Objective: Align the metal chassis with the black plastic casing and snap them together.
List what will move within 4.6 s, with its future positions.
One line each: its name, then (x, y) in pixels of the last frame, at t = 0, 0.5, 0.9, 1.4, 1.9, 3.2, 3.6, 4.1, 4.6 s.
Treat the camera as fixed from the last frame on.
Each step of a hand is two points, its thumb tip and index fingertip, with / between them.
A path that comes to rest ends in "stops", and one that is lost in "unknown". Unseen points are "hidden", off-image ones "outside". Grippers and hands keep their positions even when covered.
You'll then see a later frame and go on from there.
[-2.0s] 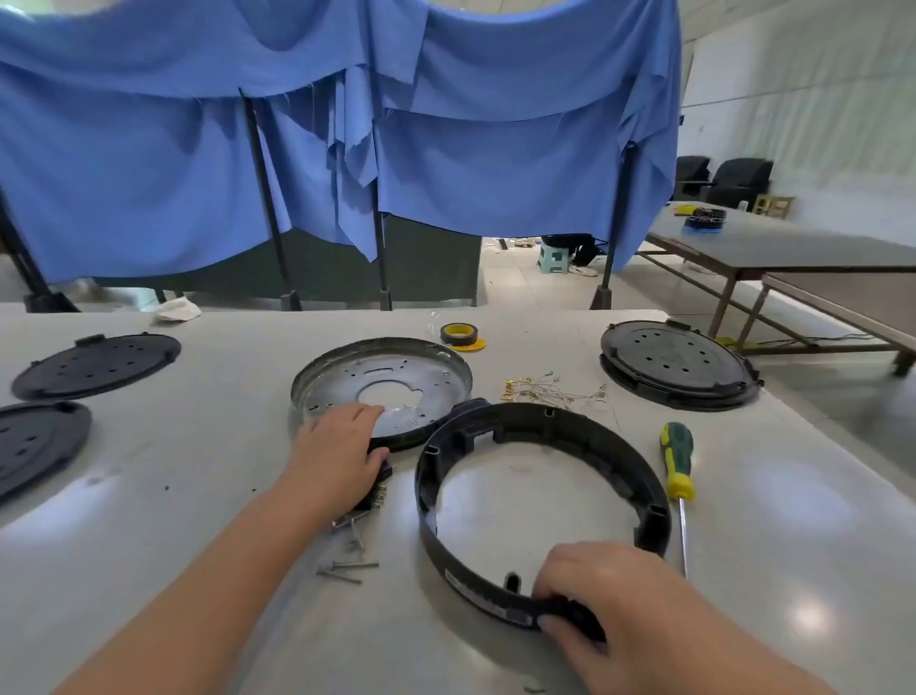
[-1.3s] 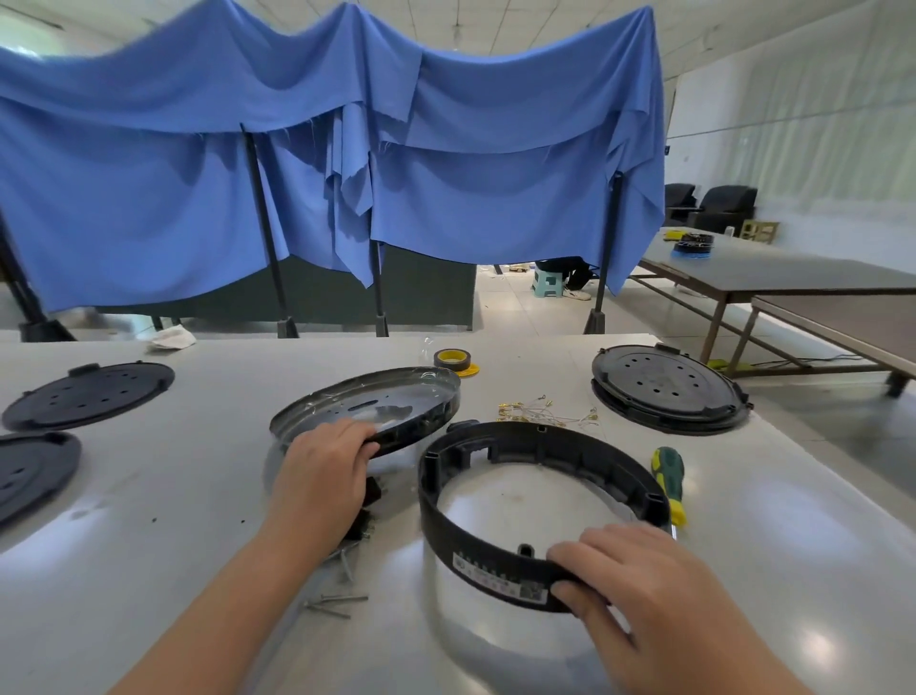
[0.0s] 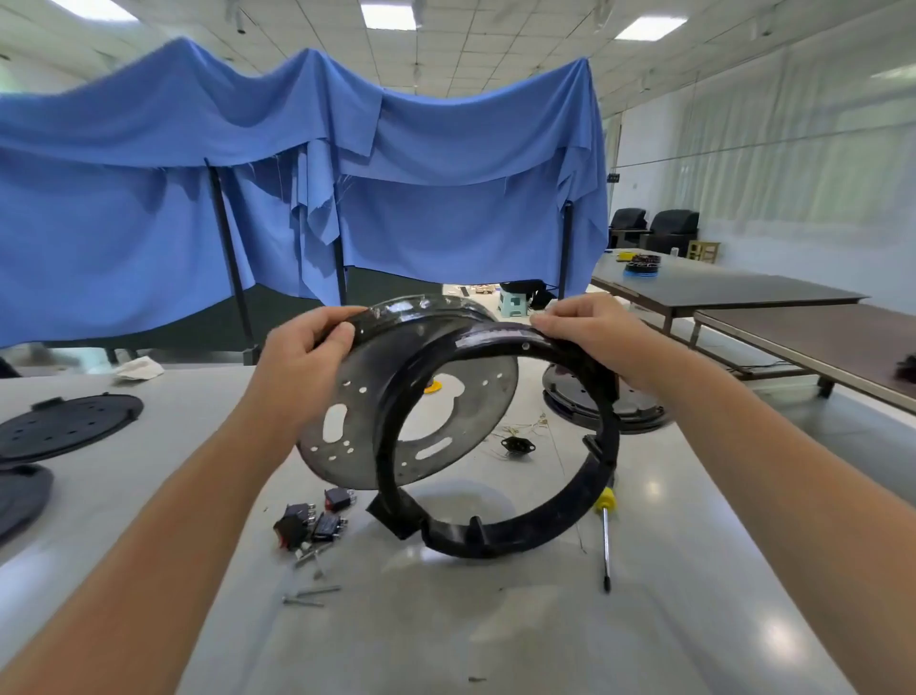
round perforated metal chassis: (409, 394) (435, 409) (470, 390) (482, 390) (471, 449) (457, 452) (474, 441) (464, 467) (451, 484)
black plastic ring casing: (497, 441) (476, 441) (487, 441) (495, 439) (473, 504) (454, 475) (463, 470) (462, 512) (453, 525)
left hand: (347, 324)/(374, 311) (424, 345)/(405, 310) (487, 449)/(467, 327) (489, 458)/(500, 360) (501, 535)/(515, 433) (466, 565)/(488, 561) (475, 560)/(493, 564) (466, 551)/(500, 538) (488, 563)/(504, 532)
right hand: (524, 318)/(532, 344) (529, 321)/(548, 343) (575, 351)/(575, 383) (580, 391)/(584, 408) (567, 452)/(551, 475) (575, 451)/(561, 466) (582, 468)/(563, 461) (571, 480)/(554, 489) (564, 449)/(571, 473)

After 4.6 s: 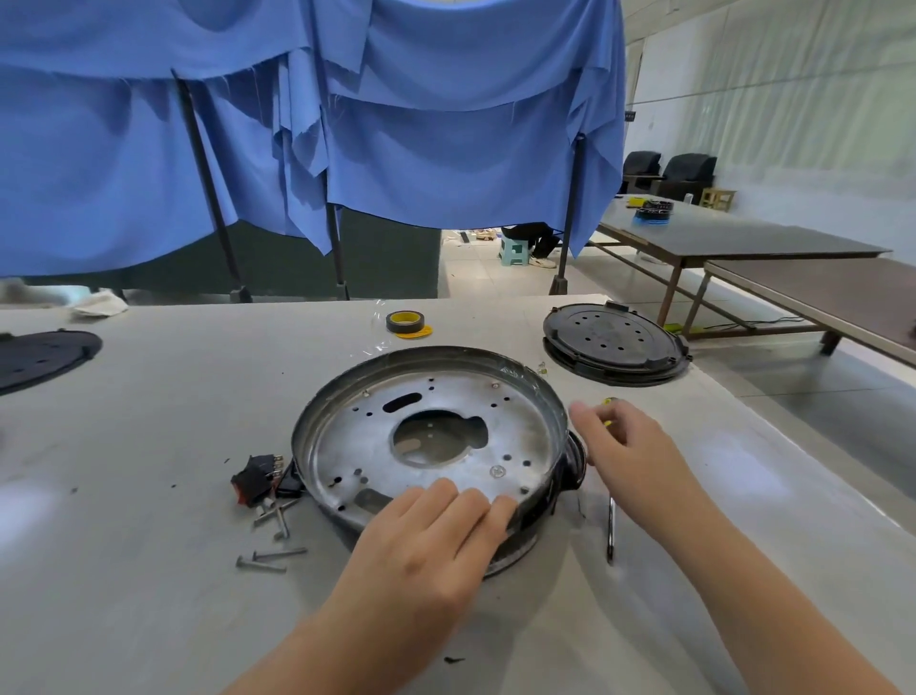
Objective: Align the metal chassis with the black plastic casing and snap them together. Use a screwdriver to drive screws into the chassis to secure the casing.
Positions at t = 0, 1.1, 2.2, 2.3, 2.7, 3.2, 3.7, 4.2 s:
black plastic ring casing: (435, 484) (444, 503) (446, 489) stops
long silver screw: hidden hidden hidden hidden hidden hidden (263, 436) (497, 445)
left hand: (473, 529)/(493, 496) (330, 423)/(361, 432) (280, 423)/(298, 424) (281, 454)/(290, 453) (315, 504)/(255, 523) (289, 504)/(279, 516) (255, 437)/(249, 456) (485, 450)/(487, 459)
right hand: (567, 403)/(573, 430) (550, 425)/(553, 427) (585, 395)/(571, 382) (574, 408)/(562, 385) (562, 419)/(563, 382) (563, 420)/(564, 382) (569, 410)/(563, 376) (519, 433)/(499, 420)

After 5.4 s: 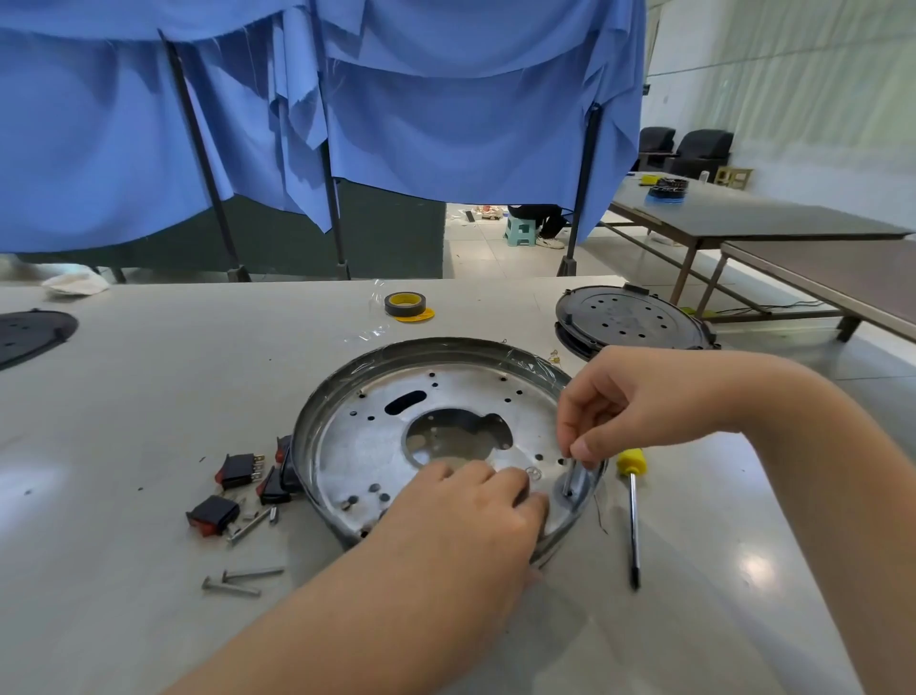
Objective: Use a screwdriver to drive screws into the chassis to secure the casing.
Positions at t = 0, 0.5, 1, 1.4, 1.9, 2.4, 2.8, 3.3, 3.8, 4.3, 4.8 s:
green and yellow screwdriver: (631, 467) (631, 467) (631, 467) (631, 467) (631, 467) (631, 467) (633, 466) (636, 339) (607, 305) (585, 339) (603, 334)
long silver screw: (574, 477) (561, 468) (560, 459) (560, 463) (566, 493) (568, 497) hidden hidden hidden hidden (565, 488)
left hand: (545, 545)/(548, 478) (538, 532)/(545, 500) (540, 516)/(534, 501) (546, 513)/(544, 500) (527, 532)/(535, 507) (553, 471)/(551, 455) (577, 560)/(566, 502) (572, 493)/(533, 501) (579, 473)/(560, 479) (574, 484)/(561, 490) (561, 481)/(583, 478)
right hand: (564, 454)/(560, 458) (550, 445)/(548, 448) (535, 438)/(538, 445) (536, 440)/(540, 449) (551, 469)/(561, 474) (591, 397)/(615, 416) (605, 439)/(652, 408) (636, 305)/(651, 278) (598, 274)/(584, 229) (572, 308)/(562, 263) (602, 308)/(578, 252)

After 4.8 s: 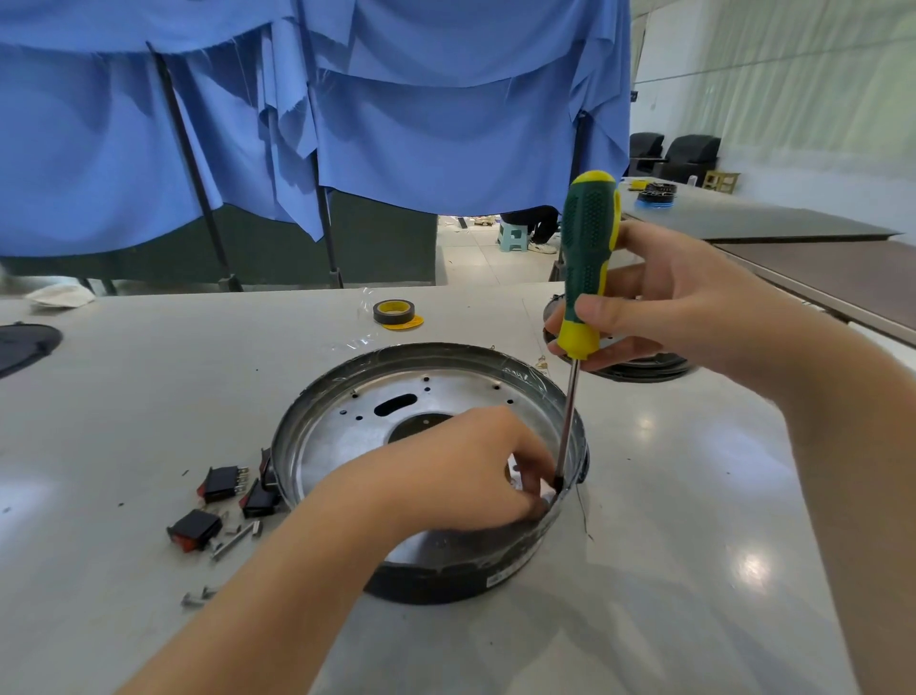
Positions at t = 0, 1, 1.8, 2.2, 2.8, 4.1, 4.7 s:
green and yellow screwdriver: (578, 341) (574, 352) (564, 362) (555, 370) (564, 375) (561, 368) (562, 377)
long silver screw: (548, 494) (540, 505) stops
left hand: (544, 488)/(566, 484) (541, 500)/(550, 495) (543, 499)/(544, 500) (542, 500)/(543, 504) (574, 488)/(559, 472) (572, 447)/(563, 450) (589, 461)/(574, 442)
right hand: (578, 315)/(555, 259) (582, 329)/(551, 265) (582, 333)/(540, 279) (580, 344)/(527, 288) (529, 358)/(567, 311) (514, 347)/(521, 307) (516, 364)/(559, 331)

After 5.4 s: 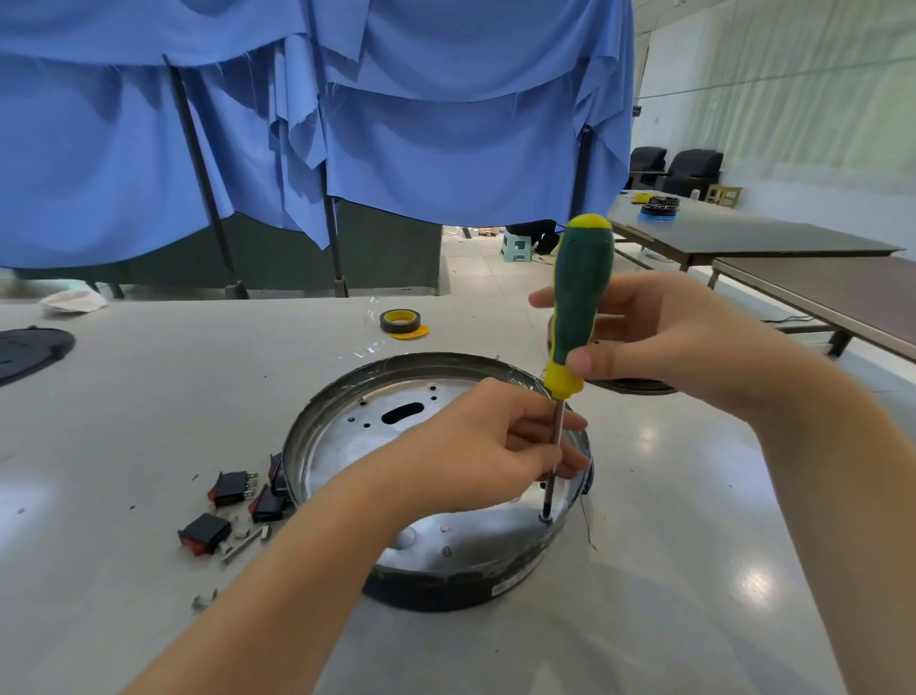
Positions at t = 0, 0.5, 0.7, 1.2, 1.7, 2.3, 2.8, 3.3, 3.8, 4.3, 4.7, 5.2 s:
green and yellow screwdriver: (563, 381) (554, 378) (570, 382) (570, 386) (568, 386) (569, 381) (568, 384) (567, 387) (567, 385) (551, 379) (559, 382) (584, 321)
long silver screw: (545, 520) (546, 520) (544, 520) (544, 521) (544, 519) (545, 519) (544, 520) (543, 520) (544, 521) (544, 521) (543, 519) (589, 496)
left hand: (556, 455)/(591, 435) (566, 454)/(571, 448) (551, 451)/(584, 444) (580, 452)/(585, 445) (591, 468)/(576, 449) (552, 450)/(590, 436) (574, 456)/(587, 452) (583, 451)/(590, 444) (573, 437)/(576, 440) (583, 421)/(577, 419) (570, 420)/(568, 424) (546, 362)/(536, 378)
right hand: (571, 378)/(533, 320) (553, 368)/(529, 305) (578, 371)/(531, 298) (532, 375)/(531, 311) (552, 380)/(547, 329) (572, 374)/(555, 319) (580, 374)/(533, 304) (550, 377)/(538, 322) (561, 376)/(557, 308) (560, 350)/(532, 292) (530, 359)/(540, 309) (565, 259)/(568, 244)

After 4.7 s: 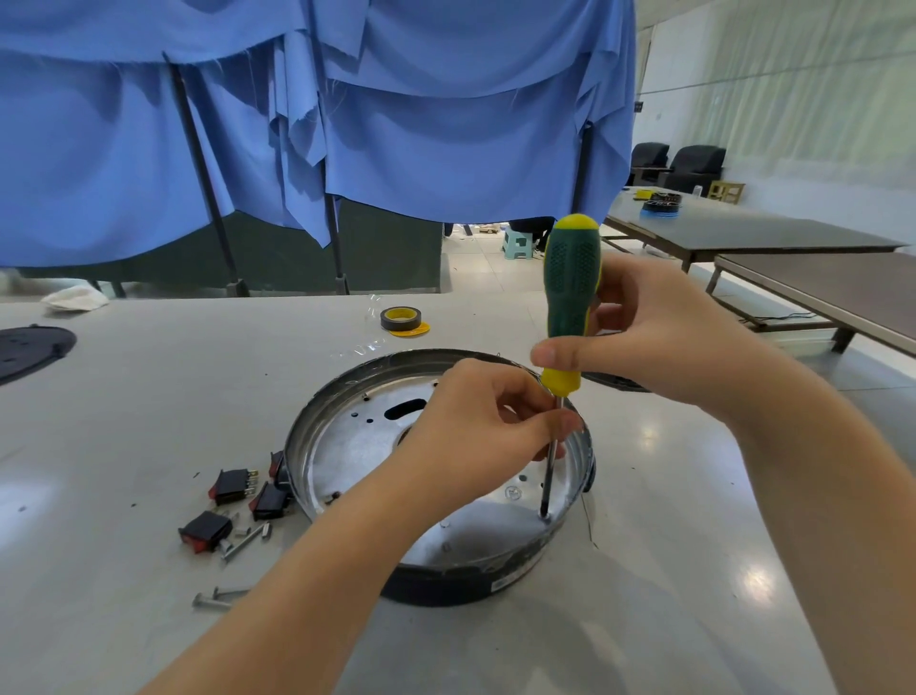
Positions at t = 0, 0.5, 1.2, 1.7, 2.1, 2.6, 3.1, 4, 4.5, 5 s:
round perforated metal chassis: (438, 451) (438, 451) (444, 455) (465, 467) (463, 472) (455, 479) (399, 519) (423, 495) (405, 469) (346, 302)
black plastic ring casing: (439, 512) (439, 512) (442, 513) (462, 525) (464, 528) (459, 534) (422, 558) (436, 543) (424, 523) (378, 392)
green and yellow screwdriver: (560, 380) (584, 317) (594, 399) (601, 388) (649, 474) (606, 501) stops
long silver screw: (544, 517) (590, 494) (590, 494) (590, 494) (590, 494) (590, 494) hidden hidden hidden hidden
left hand: (571, 417)/(569, 422) (547, 360)/(537, 375) (320, 424)/(332, 407) (339, 425)/(335, 439) (354, 463)/(347, 471) (344, 482)/(347, 471) (264, 500)/(288, 503) (270, 513)/(283, 517) (276, 508)/(294, 512) (339, 475)/(346, 468)
right hand: (530, 356)/(541, 306) (566, 256)/(569, 240) (557, 431)/(582, 416) (548, 395)/(587, 412) (614, 433)/(615, 441) (628, 453)/(622, 441) (408, 622)/(444, 574) (436, 630)/(446, 592) (421, 567)/(460, 552) (440, 353)/(464, 359)

